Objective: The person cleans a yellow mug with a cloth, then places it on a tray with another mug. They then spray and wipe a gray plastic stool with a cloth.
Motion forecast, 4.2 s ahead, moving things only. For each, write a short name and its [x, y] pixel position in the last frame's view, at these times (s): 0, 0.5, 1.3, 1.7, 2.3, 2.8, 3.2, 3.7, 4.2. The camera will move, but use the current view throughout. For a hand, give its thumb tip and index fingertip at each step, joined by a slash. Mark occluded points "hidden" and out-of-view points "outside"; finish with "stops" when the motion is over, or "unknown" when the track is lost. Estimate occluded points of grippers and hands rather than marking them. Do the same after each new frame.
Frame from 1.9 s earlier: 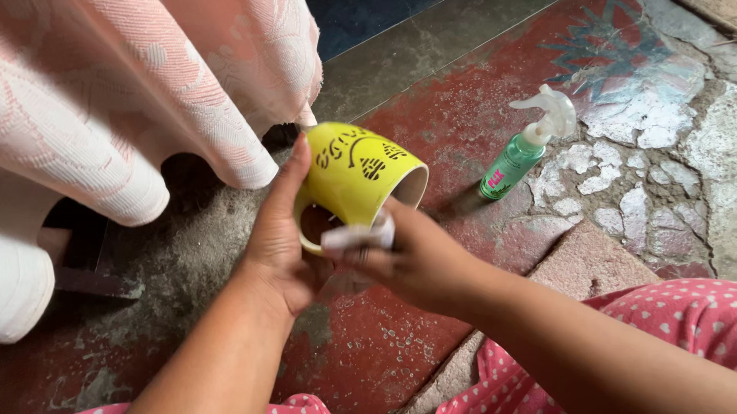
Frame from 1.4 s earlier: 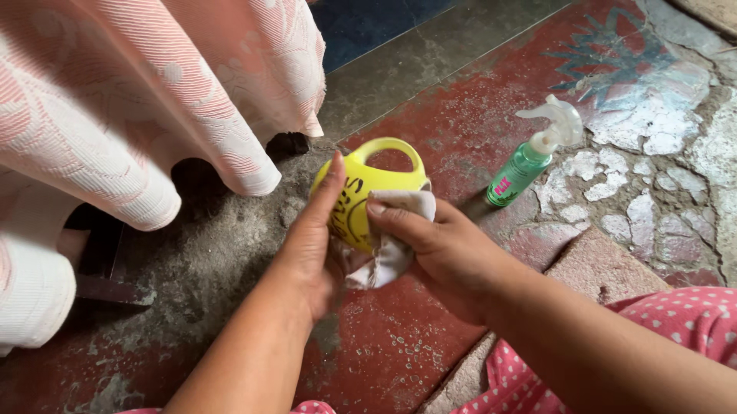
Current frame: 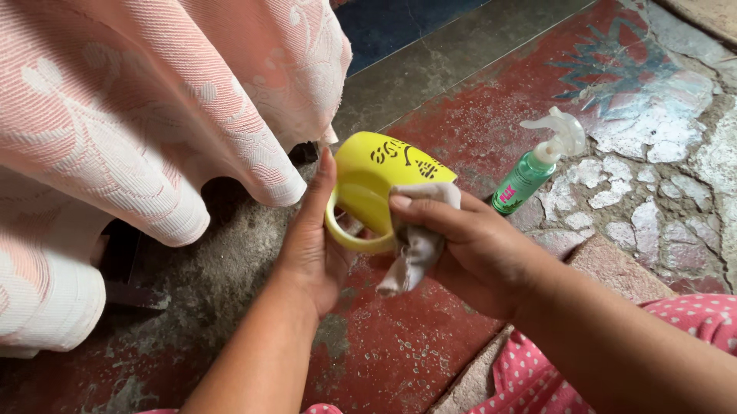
yellow smiley mug: [386, 184] [387, 214] [390, 201] [390, 207] [374, 206] [370, 209] [343, 210] [364, 223] [380, 215]
grayish-white cloth: [417, 236] [392, 268] [401, 246] [389, 266] [394, 256] [392, 260] [390, 262] [386, 288] [406, 270]
left hand: [318, 158]/[353, 168] [313, 175]/[368, 192] [328, 178]/[353, 203] [333, 169]/[385, 194] [302, 161]/[367, 164] [299, 155]/[347, 177] [262, 166]/[316, 170] [284, 171]/[343, 172] [311, 172]/[346, 193]
right hand: [411, 202]/[391, 205] [376, 277]/[369, 238] [388, 268]/[380, 245] [380, 286]/[375, 260] [394, 207]/[355, 217] [405, 269]/[384, 252] [373, 301]/[355, 240] [383, 313]/[360, 265] [396, 280]/[375, 249]

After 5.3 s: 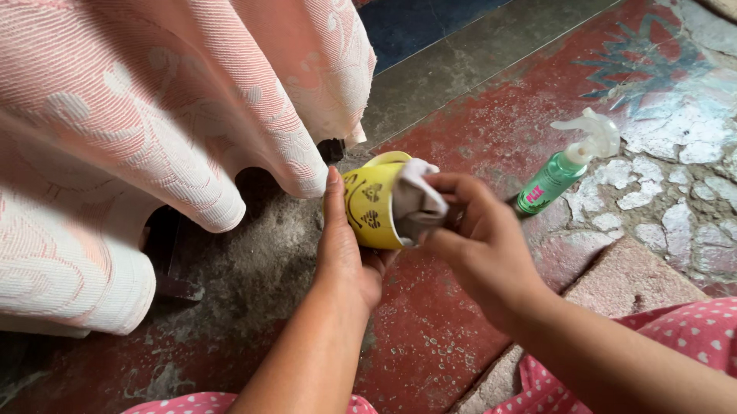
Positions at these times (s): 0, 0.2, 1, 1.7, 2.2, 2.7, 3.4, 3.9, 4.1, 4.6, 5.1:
yellow smiley mug: [383, 204] [396, 208] [396, 212] [412, 207] [394, 229] [413, 189] [398, 184] [400, 225] [406, 199] [406, 207] [426, 198]
grayish-white cloth: [418, 200] [411, 236] [409, 249] hidden hidden hidden hidden hidden hidden [425, 246] hidden
left hand: [326, 174]/[361, 187] [346, 172]/[380, 188] [360, 166]/[382, 195] [362, 163]/[369, 202] [335, 174]/[386, 202] [350, 155]/[401, 172] [342, 175]/[387, 187] [362, 178]/[379, 198] [360, 176]/[386, 194] [371, 175]/[394, 200] [384, 182]/[379, 230]
right hand: [417, 237]/[424, 181] [406, 291]/[403, 193] [415, 297]/[378, 195] [430, 195]/[409, 198] [413, 302]/[391, 261] [449, 162]/[383, 169] [381, 228]/[375, 212] [406, 285]/[390, 262] [399, 242]/[400, 234] [389, 255]/[383, 232] [442, 177]/[415, 183]

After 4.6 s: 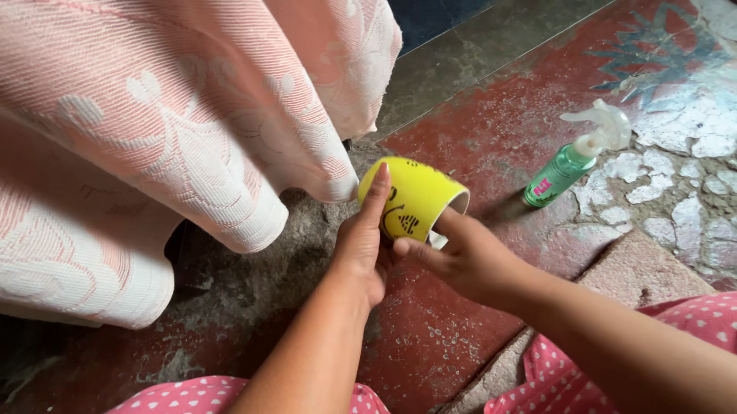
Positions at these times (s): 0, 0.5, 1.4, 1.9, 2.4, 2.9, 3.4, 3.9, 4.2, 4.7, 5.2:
yellow smiley mug: [417, 200] [437, 191] [416, 195] [410, 204] [404, 186] [425, 177] [409, 172] [397, 182] [389, 171] [398, 181] [403, 198]
grayish-white cloth: [435, 239] hidden hidden hidden [423, 242] [448, 228] [433, 211] [429, 232] [421, 224] [416, 235] [412, 244]
left hand: [381, 168]/[404, 193] [395, 175]/[388, 223] [367, 161]/[395, 166] [375, 167]/[401, 182] [363, 161]/[395, 168] [383, 168]/[385, 180] [372, 156]/[385, 172] [369, 156]/[372, 177] [345, 155]/[376, 182] [363, 158]/[374, 179] [363, 172]/[387, 201]
right hand: [399, 248]/[393, 225] [454, 170]/[426, 176] [449, 176]/[407, 190] [409, 265]/[402, 233] [418, 216]/[399, 220] [436, 204]/[426, 192] [421, 241]/[417, 213] [404, 266]/[397, 213] [433, 210]/[414, 169] [418, 269]/[402, 194] [391, 273]/[378, 234]

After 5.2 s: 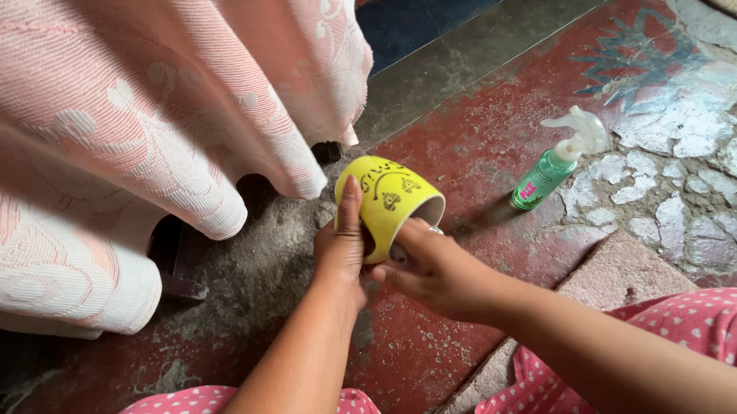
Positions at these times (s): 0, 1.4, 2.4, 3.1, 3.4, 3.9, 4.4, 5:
yellow smiley mug: [389, 205] [391, 199] [398, 196] [415, 187] [398, 207] [395, 217] [401, 202] [395, 194]
grayish-white cloth: [398, 250] [415, 251] [427, 245] [429, 245] [430, 245] hidden hidden [421, 235]
left hand: [349, 181]/[375, 208] [344, 172]/[389, 177] [355, 164]/[398, 182] [375, 173]/[369, 223] [363, 173]/[369, 181] [347, 176]/[384, 196] [355, 169]/[393, 192] [354, 166]/[389, 181]
right hand: [378, 279]/[365, 240] [400, 216]/[380, 211] [409, 203]/[389, 189] [413, 208]/[408, 190] [417, 197]/[393, 186] [383, 266]/[368, 226] [382, 240]/[371, 225] [430, 175]/[383, 197]

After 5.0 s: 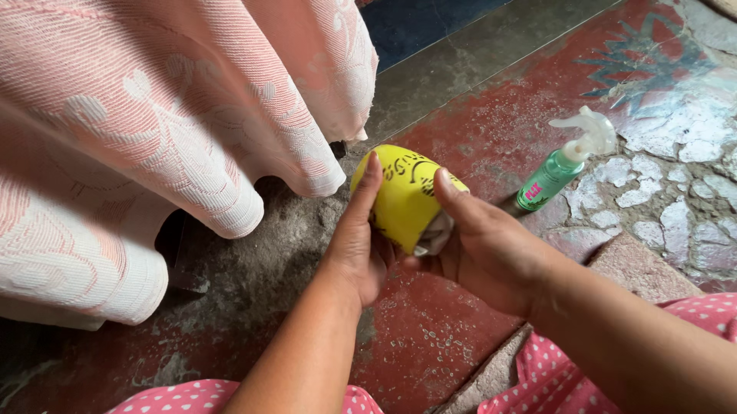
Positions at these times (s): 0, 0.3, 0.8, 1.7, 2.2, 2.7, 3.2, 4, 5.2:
yellow smiley mug: [408, 193] [406, 210] [415, 184] [401, 206] [408, 228] [402, 212] [402, 221] [374, 207] [380, 228]
grayish-white cloth: [434, 235] [417, 256] [448, 227] [434, 242] [429, 247] [425, 252] [420, 257] [475, 194] [445, 238]
left hand: [368, 164]/[401, 180] [377, 170]/[392, 185] [367, 166]/[390, 167] [332, 173]/[388, 182] [342, 178]/[376, 210] [365, 175]/[387, 196] [356, 183]/[387, 202] [308, 174]/[371, 175] [392, 220]/[352, 215]
right hand: [445, 174]/[396, 196] [385, 279]/[394, 252] [448, 176]/[413, 180] [427, 199]/[407, 216] [423, 292]/[414, 272] [416, 272]/[401, 243] [413, 290]/[381, 247] [508, 205]/[491, 152] [436, 232]/[475, 201]

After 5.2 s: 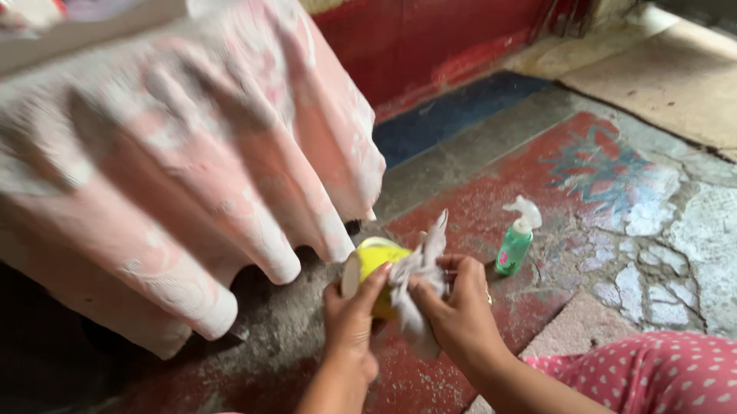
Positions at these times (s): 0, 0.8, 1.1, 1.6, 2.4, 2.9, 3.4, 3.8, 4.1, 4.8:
yellow smiley mug: [378, 276] [398, 276] [398, 269] [390, 275] [395, 270] [399, 281] [402, 277] [400, 276] [396, 278] [404, 324]
grayish-white cloth: [419, 282] [421, 287] [438, 297] [424, 297] [420, 304] [427, 302] [419, 291] [445, 297] [429, 299] [428, 299]
left hand: [384, 269]/[359, 268] [366, 253]/[378, 268] [378, 256]/[386, 250] [350, 253]/[392, 267] [381, 261]/[380, 252] [385, 258]/[382, 258] [369, 253]/[391, 274] [398, 264]/[378, 245] [364, 250]/[383, 265] [405, 260]/[404, 296]
right hand: [412, 276]/[439, 257] [413, 277]/[423, 274] [436, 246]/[425, 262] [412, 284]/[416, 282] [416, 281]/[414, 282] [422, 278]/[421, 284] [398, 304]/[419, 288] [436, 252]/[428, 268] [414, 287]/[415, 276] [410, 293]/[424, 289]

